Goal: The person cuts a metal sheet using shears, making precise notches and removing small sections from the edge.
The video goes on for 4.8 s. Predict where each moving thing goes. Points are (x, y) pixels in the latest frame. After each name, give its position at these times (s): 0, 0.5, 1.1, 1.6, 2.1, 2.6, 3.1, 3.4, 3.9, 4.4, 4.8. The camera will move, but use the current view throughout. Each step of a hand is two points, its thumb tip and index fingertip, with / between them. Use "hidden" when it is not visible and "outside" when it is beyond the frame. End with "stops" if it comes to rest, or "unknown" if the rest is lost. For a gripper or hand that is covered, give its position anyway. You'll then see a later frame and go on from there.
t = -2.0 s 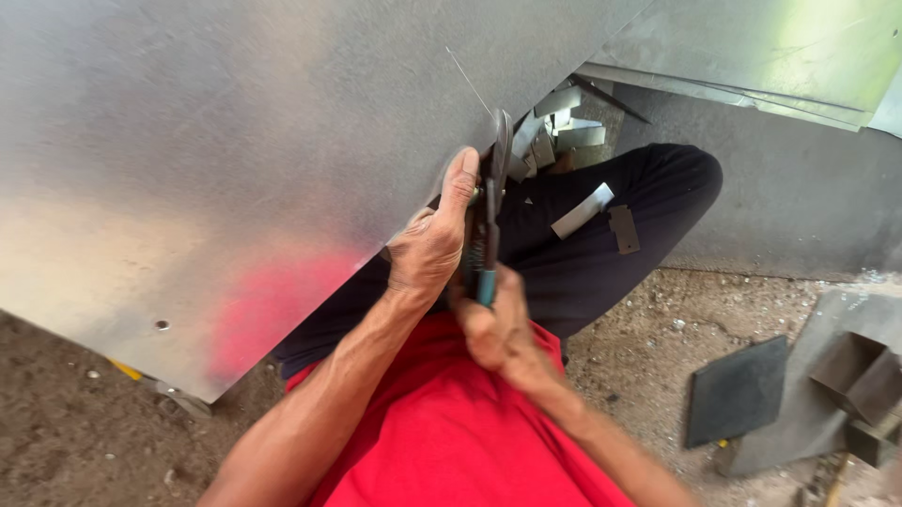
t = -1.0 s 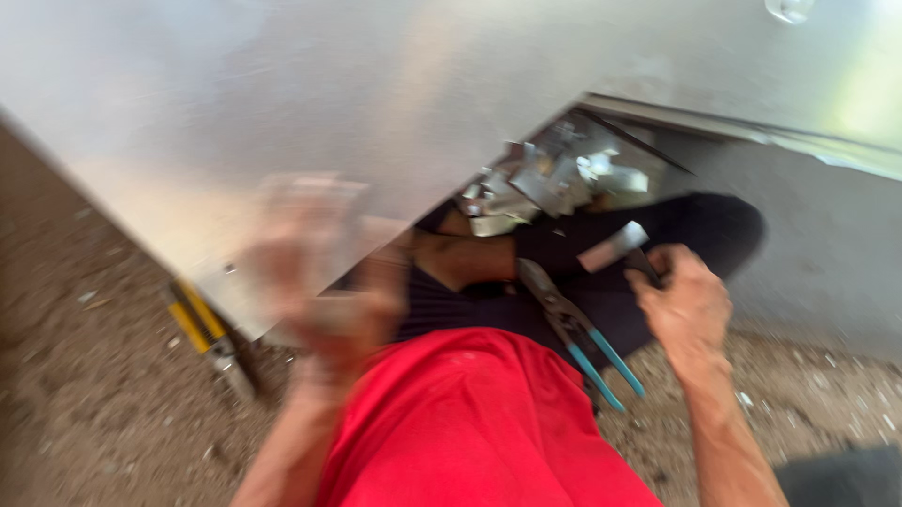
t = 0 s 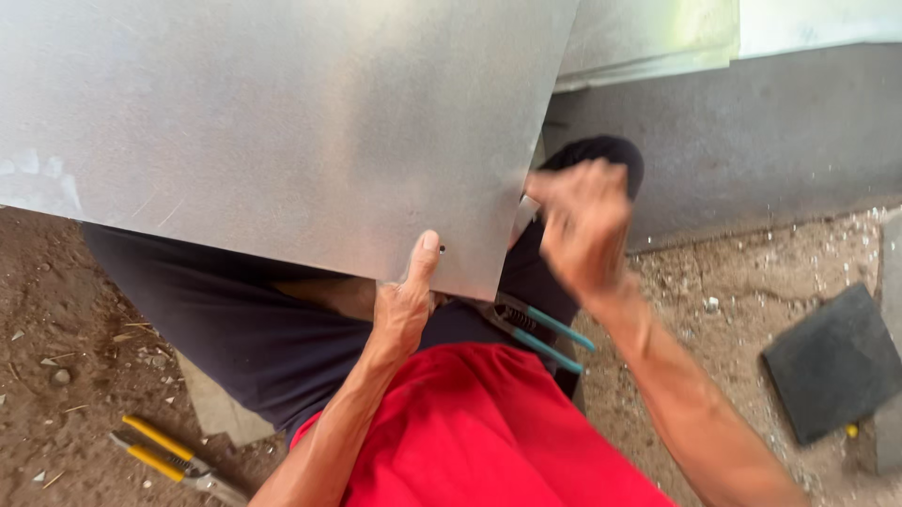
teal-handled tin snips: (521, 321) (521, 321) (521, 321) (521, 321) (521, 321) (521, 321) (521, 321) (537, 321) (604, 294) (591, 274) (582, 290)
large metal sheet: (296, 120) (298, 117) (294, 131) (320, 132) (360, 92) (403, 92) (401, 85) (428, 80) (432, 97) (441, 117) (435, 131)
small dark metal marking gauge: (533, 189) (533, 181) (533, 173) (557, 160) (604, 271) (631, 224) (628, 243) (580, 245) stops
left hand: (430, 236)/(443, 249) (431, 241)/(426, 228) (427, 243)/(433, 247) (442, 252)/(451, 255) (566, 292)/(534, 310) (473, 213)/(561, 159) (474, 220)/(562, 156) (544, 278)/(538, 264) (567, 202)/(567, 206) (571, 218)/(567, 215) (574, 213)/(567, 210)
right hand: (555, 185)/(525, 178) (519, 319)/(518, 321) (536, 175)/(540, 167) (529, 186)/(544, 175) (597, 270)/(619, 251) (644, 221)/(650, 207) (628, 237)/(631, 228) (563, 373)/(576, 349) (569, 384)/(555, 363) (559, 360)/(539, 327) (550, 367)/(535, 353)

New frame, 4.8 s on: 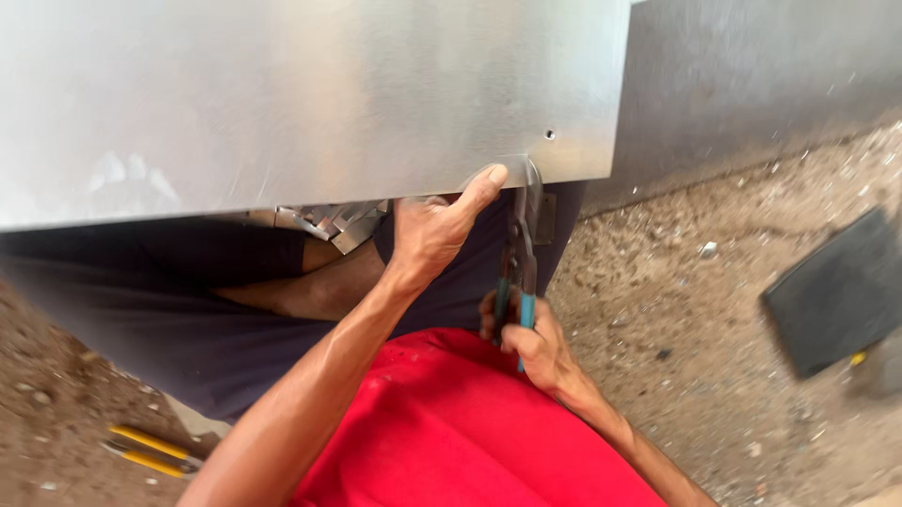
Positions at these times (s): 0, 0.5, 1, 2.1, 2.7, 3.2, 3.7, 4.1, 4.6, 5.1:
teal-handled tin snips: (521, 253) (435, 292) (203, 300) (161, 269) (212, 247) (322, 245) (81, 308) (74, 286) (320, 223) (440, 246)
large metal sheet: (303, 101) (114, 120) outside outside (32, 98) outside outside outside (6, 142) (208, 105)
small rectangular metal offcut: hidden hidden hidden (163, 248) (163, 253) (81, 265) hidden hidden hidden hidden
left hand: (497, 168)/(493, 164) (86, 260)/(97, 254) (126, 287)/(154, 290) (175, 268)/(201, 262) (174, 277)/(180, 275) (114, 248)/(168, 255) outside outside (74, 272)/(90, 248) (398, 167)/(409, 165)
right hand: (509, 336)/(492, 323) (501, 325)/(499, 319) (349, 330)/(326, 286) (331, 294)/(328, 281) (355, 266)/(352, 257) (425, 268)/(417, 267) (224, 295)/(225, 272) (194, 256)/(212, 246) (418, 297)/(399, 271) (431, 343)/(412, 277)

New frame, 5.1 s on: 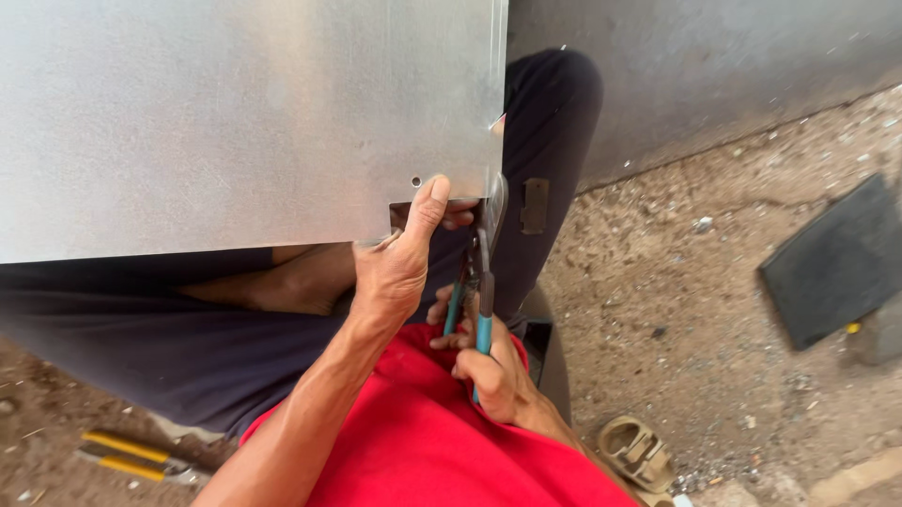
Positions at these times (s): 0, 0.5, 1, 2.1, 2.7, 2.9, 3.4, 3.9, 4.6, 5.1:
teal-handled tin snips: (482, 268) (484, 251) (471, 228) (406, 263) (442, 337) (435, 333) stops
large metal sheet: (254, 120) (285, 109) (93, 158) hidden outside hidden hidden hidden hidden hidden
left hand: (441, 187)/(448, 183) (450, 193)/(463, 190) (421, 209)/(428, 216) (287, 237)/(271, 223) outside/(47, 255) (191, 253)/(221, 236) outside (233, 229)/(246, 220) outside outside
right hand: (464, 362)/(441, 292) (463, 327)/(451, 313) (442, 307)/(438, 308) (458, 334)/(459, 318) (470, 345)/(463, 322) (390, 360)/(385, 344) (325, 119)/(338, 146) (572, 183)/(562, 181) (625, 139)/(620, 141) outside

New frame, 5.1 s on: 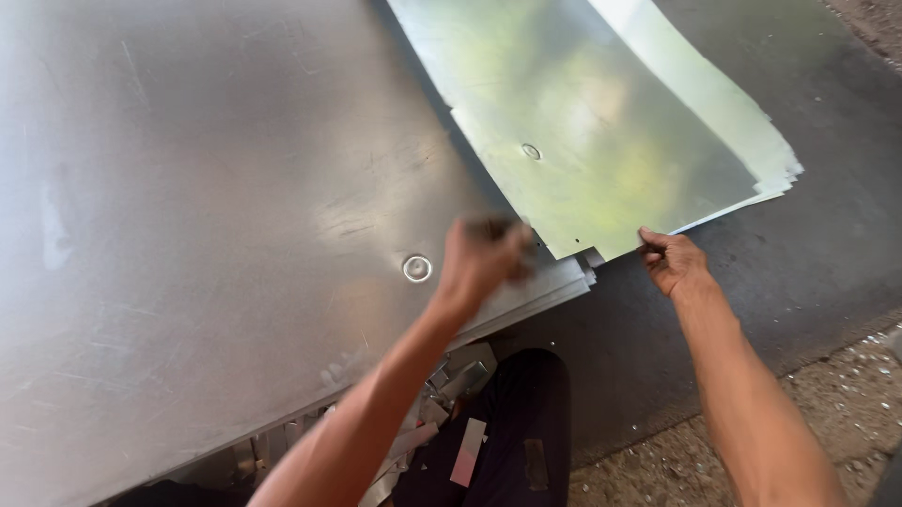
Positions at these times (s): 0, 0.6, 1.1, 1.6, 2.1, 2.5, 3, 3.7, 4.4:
large metal sheet: (585, 120) (642, 245) (642, 245) (642, 245) (642, 245) (642, 245) (642, 245) (642, 245) hidden
large metal sheet: (225, 218) (225, 218) (315, 255) (334, 277) (328, 318) (326, 317) (346, 310) (347, 321) (348, 325)
small dark metal marking gauge: (536, 465) (536, 465) (536, 465) (580, 414) (525, 342) (528, 341) (586, 449) (639, 412) hidden
right hand: (647, 229)/(652, 231) (641, 211)/(638, 212) (617, 232)/(622, 226) (574, 417)/(583, 404) (539, 343)/(530, 336) (549, 349)/(540, 348) (591, 456)/(591, 437) (643, 404)/(640, 388) (530, 424)/(535, 422)

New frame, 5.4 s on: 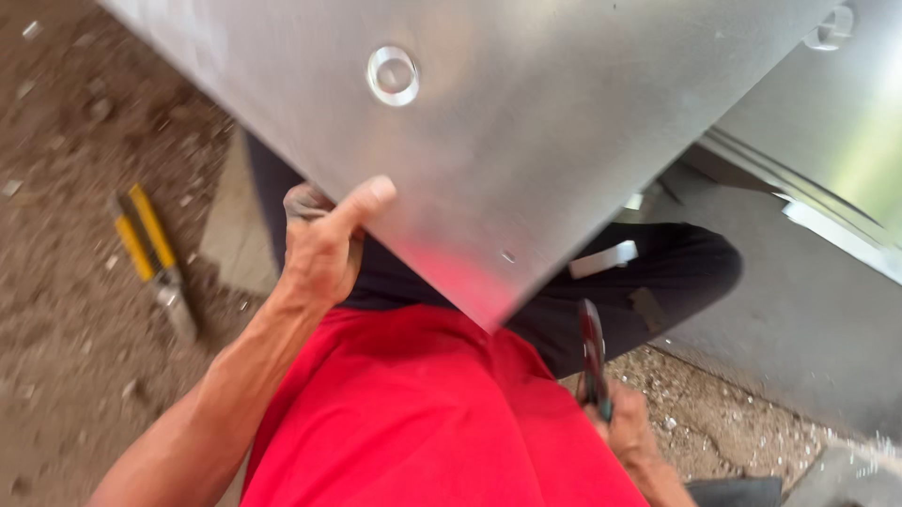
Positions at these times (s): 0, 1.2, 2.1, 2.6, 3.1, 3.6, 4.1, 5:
teal-handled tin snips: (595, 359) (547, 289) (596, 327) (595, 317) (616, 296) (612, 303) (571, 338) (706, 319)
large metal sheet: (472, 120) (467, 117) (583, 129) (561, 115) (555, 102) (540, 44) (565, 31) (685, 96)
left hand: (397, 196)/(392, 178) (396, 227)/(408, 225) (643, 249)/(638, 250) (621, 254)/(616, 247) (611, 259)/(607, 258) (595, 258)/(593, 260) (661, 267)/(658, 249) (752, 265)/(746, 262)
right hand: (587, 401)/(583, 391) (596, 355)/(594, 351) (561, 408)/(556, 335) (559, 377)/(550, 348) (578, 342)/(564, 327) (595, 326)/(585, 324) (544, 396)/(536, 386) (633, 361)/(627, 315)

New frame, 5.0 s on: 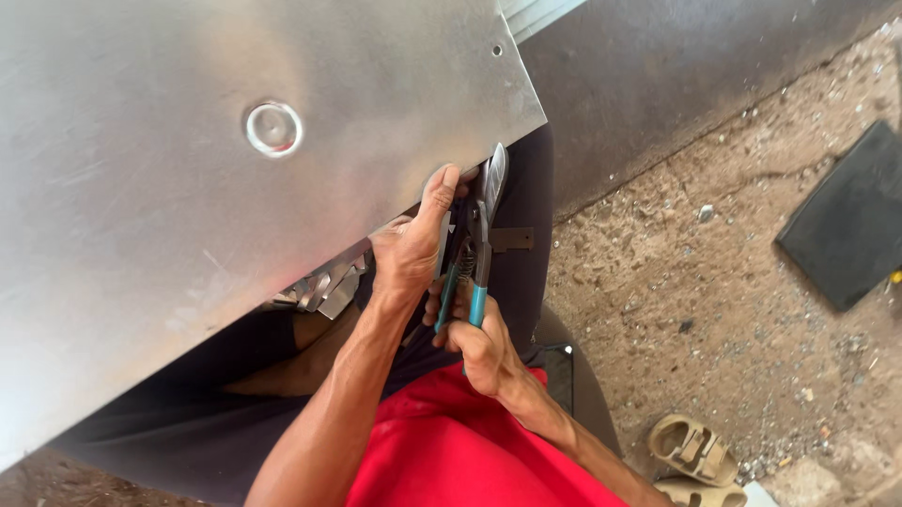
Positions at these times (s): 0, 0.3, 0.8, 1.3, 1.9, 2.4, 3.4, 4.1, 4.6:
teal-handled tin snips: (479, 239) (479, 236) (487, 240) (428, 324) (240, 399) (215, 395) (412, 296) (447, 285) (487, 292)
large metal sheet: (233, 162) (242, 168) (247, 182) (95, 296) outside outside (45, 314) (204, 257) (203, 234)
left hand: (450, 179)/(457, 172) (453, 183)/(461, 173) (453, 182)/(457, 178) (133, 380)/(133, 369) (108, 460)/(81, 418) (104, 470)/(106, 419) (178, 360)/(188, 326) (362, 262)/(375, 249) (213, 296)/(224, 296)
right hand: (456, 331)/(431, 296) (458, 327)/(437, 299) (460, 337)/(447, 324) (470, 367)/(442, 350) (286, 448)/(270, 412) (270, 438)/(263, 427) (433, 387)/(414, 365) (457, 357)/(455, 353) (502, 345)/(490, 341)

